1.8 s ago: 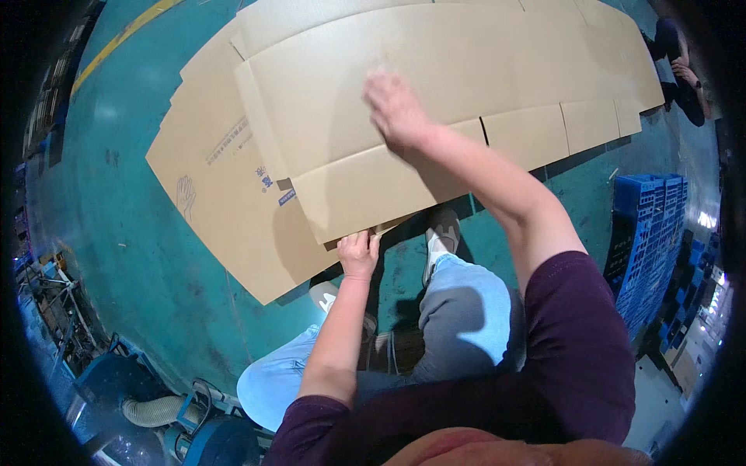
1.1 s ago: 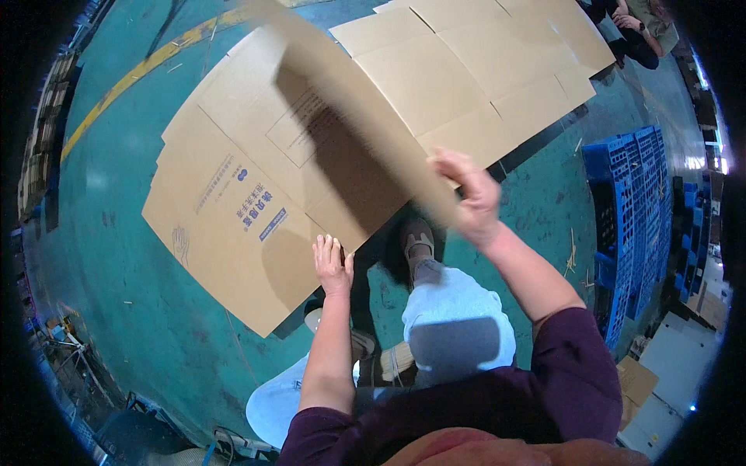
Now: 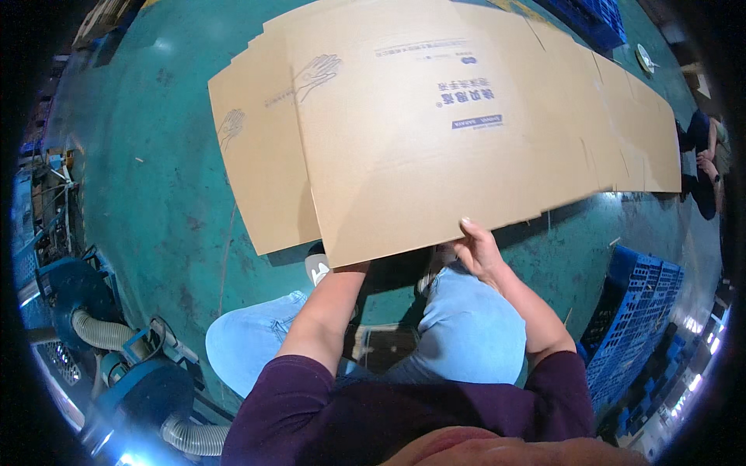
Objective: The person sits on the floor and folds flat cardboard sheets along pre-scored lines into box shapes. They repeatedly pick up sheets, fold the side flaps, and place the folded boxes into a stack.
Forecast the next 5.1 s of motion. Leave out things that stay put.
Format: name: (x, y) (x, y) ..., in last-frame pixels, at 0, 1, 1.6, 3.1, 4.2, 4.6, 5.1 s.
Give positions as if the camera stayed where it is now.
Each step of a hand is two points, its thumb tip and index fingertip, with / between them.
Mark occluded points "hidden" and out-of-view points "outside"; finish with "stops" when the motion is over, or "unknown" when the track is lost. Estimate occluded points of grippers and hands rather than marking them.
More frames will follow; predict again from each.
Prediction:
printed brown cardboard box blank: (466, 128) (451, 113) (420, 129) (377, 132) (376, 137) stops
left hand: (387, 221)/(381, 202) (370, 212)/(366, 199) (385, 258)/(380, 237) (278, 256)/(251, 239) (399, 216)/(400, 207) (403, 216)/(401, 207) (235, 130)/(222, 138)
right hand: (462, 221)/(449, 210) (455, 207)/(460, 192) (432, 204)/(434, 205) (446, 198)/(447, 199) (454, 212)/(445, 188) (422, 209)/(410, 189) (460, 67)/(479, 56)

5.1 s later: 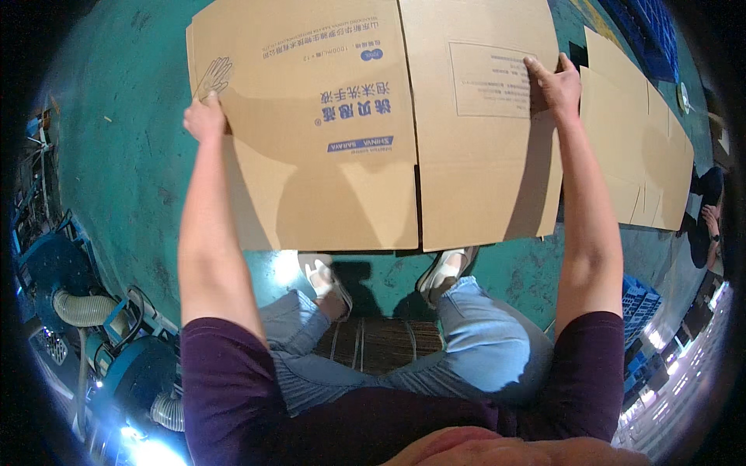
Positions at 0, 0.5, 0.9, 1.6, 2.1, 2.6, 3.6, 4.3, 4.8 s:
printed brown cardboard box blank: (396, 122) (385, 115) (387, 116) (387, 113) (392, 120) (410, 102) (411, 91) stops
printed brown cardboard box blank: (635, 134) (635, 134) (635, 134) (635, 134) (635, 134) (635, 134) (647, 172) (591, 159) (502, 127)
left hand: (213, 92)/(198, 100) (178, 79)/(192, 88) (200, 79)/(186, 84) (415, 241)/(417, 204) (414, 239)/(418, 206) (413, 227)/(417, 196) (392, 222)/(399, 192) (394, 228)/(401, 198) (408, 217)/(406, 191)
right hand: (524, 61)/(547, 53) (522, 49)/(547, 58) (518, 47)/(544, 53) (549, 44)/(549, 47) (531, 47)/(556, 40) (427, 231)/(415, 207) (643, 298)/(660, 291) (596, 231)/(593, 224) (527, 267)/(521, 245)

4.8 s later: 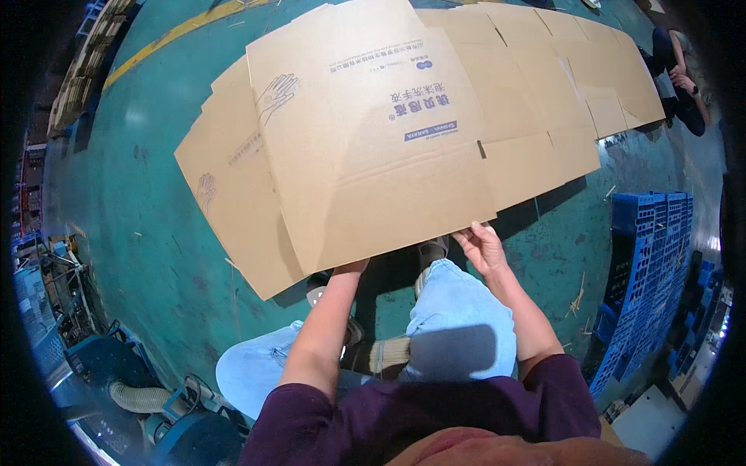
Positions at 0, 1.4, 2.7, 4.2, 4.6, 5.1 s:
printed brown cardboard box blank: (420, 134) (397, 142) (358, 171) (367, 168) (382, 157) (358, 154)
left hand: (373, 234)/(363, 215) (390, 240)/(389, 228) (360, 182)/(328, 149) (299, 188)/(308, 166) (351, 151)/(313, 121) (301, 103)/(278, 92)
right hand: (474, 223)/(465, 210) (538, 138)/(538, 140) (398, 98)/(419, 66) (471, 193)/(472, 150) (543, 163)/(549, 152) (548, 158)/(558, 149)

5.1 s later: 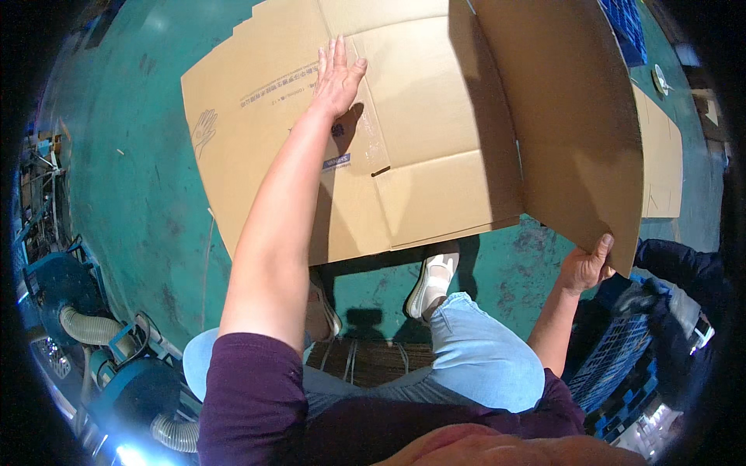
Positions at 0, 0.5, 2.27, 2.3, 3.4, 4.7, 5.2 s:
printed brown cardboard box blank: (390, 134) (391, 130) (376, 144) (375, 145) (355, 128) (348, 109) (348, 109)
printed brown cardboard box blank: (661, 157) (661, 157) (661, 157) (661, 157) (661, 157) (682, 198) (594, 163)
left hand: (369, 61)/(342, 37) (385, 87)/(361, 61) (317, 177)/(307, 167) (324, 180)/(313, 169) (389, 247)/(388, 217) (373, 243)/(374, 216) (376, 243)/(378, 215)
right hand: (603, 240)/(614, 235) (592, 238)/(601, 232) (432, 241)/(421, 214) (430, 241)/(422, 213) (406, 115)/(409, 84) (599, 225)/(606, 214) (547, 222)/(544, 226)

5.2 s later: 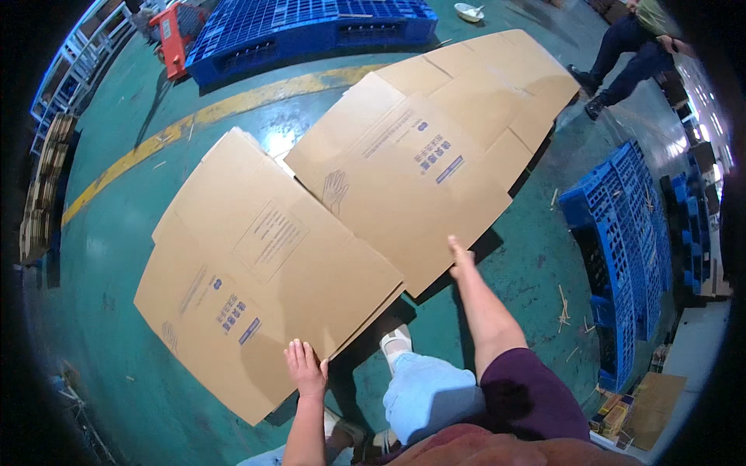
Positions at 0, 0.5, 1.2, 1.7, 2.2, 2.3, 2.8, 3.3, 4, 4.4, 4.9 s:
printed brown cardboard box blank: (420, 169) (416, 115) (285, 265) (282, 278) (295, 270) (281, 283) (262, 292) (272, 287) (263, 290) (273, 292) (260, 309)
left hand: (325, 360)/(307, 343) (326, 359)/(307, 342) (344, 360)/(328, 348) (336, 347)/(324, 328) (336, 353)/(321, 337) (338, 349)/(322, 333) (338, 347)/(310, 324) (163, 338)/(172, 336) (159, 337)/(169, 347) (205, 326)/(188, 325) (336, 369)/(305, 347)
right hand: (452, 233)/(458, 236) (453, 159)/(450, 155) (334, 351)/(329, 346) (403, 300)/(400, 301) (465, 214)/(475, 193) (443, 264)/(447, 240) (358, 315)/(335, 306) (314, 176)/(323, 170) (301, 199)/(317, 182) (298, 197)/(308, 167) (340, 358)/(308, 347)

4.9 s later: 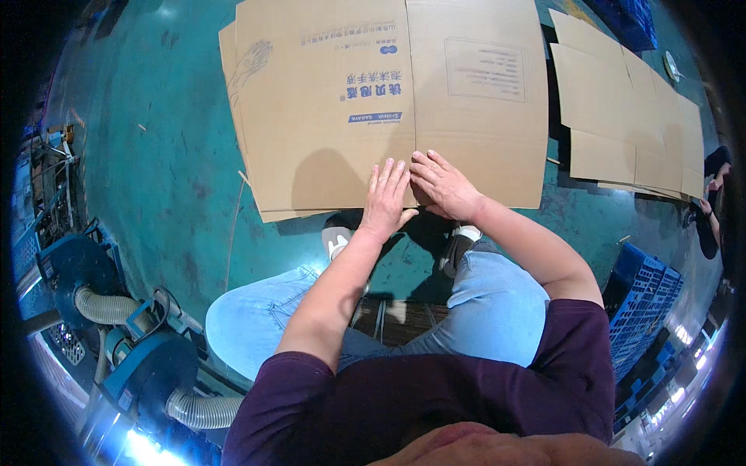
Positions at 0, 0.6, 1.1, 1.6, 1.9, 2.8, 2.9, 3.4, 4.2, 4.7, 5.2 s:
printed brown cardboard box blank: (402, 105) (407, 103) (398, 111) (408, 96) (410, 82) stops
printed brown cardboard box blank: (624, 116) (624, 116) (624, 116) (624, 116) (624, 116) (571, 135) (557, 127) (594, 100) (414, 84) (392, 88) (398, 104)
thin cardboard scrap strip: hidden hidden hidden hidden hidden hidden hidden hidden outside outside (259, 29)
left hand: (413, 214)/(409, 172) (416, 206)/(412, 171) (417, 211)/(419, 181) (414, 206)/(415, 178) (401, 208)/(407, 181) (398, 204)/(405, 176) (397, 205)/(403, 177) (402, 200)/(407, 172) (414, 204)/(406, 185) (423, 255)/(426, 222) (261, 33)/(252, 36)
right hand: (430, 208)/(413, 175) (432, 205)/(419, 180) (407, 97)/(405, 66) (468, 189)/(465, 167) (560, 180)/(579, 161) (566, 199)/(561, 209) (553, 186)/(548, 186) (593, 176)/(596, 167) (539, 200)/(545, 191) (525, 188)/(534, 183) (535, 205)/(543, 198)

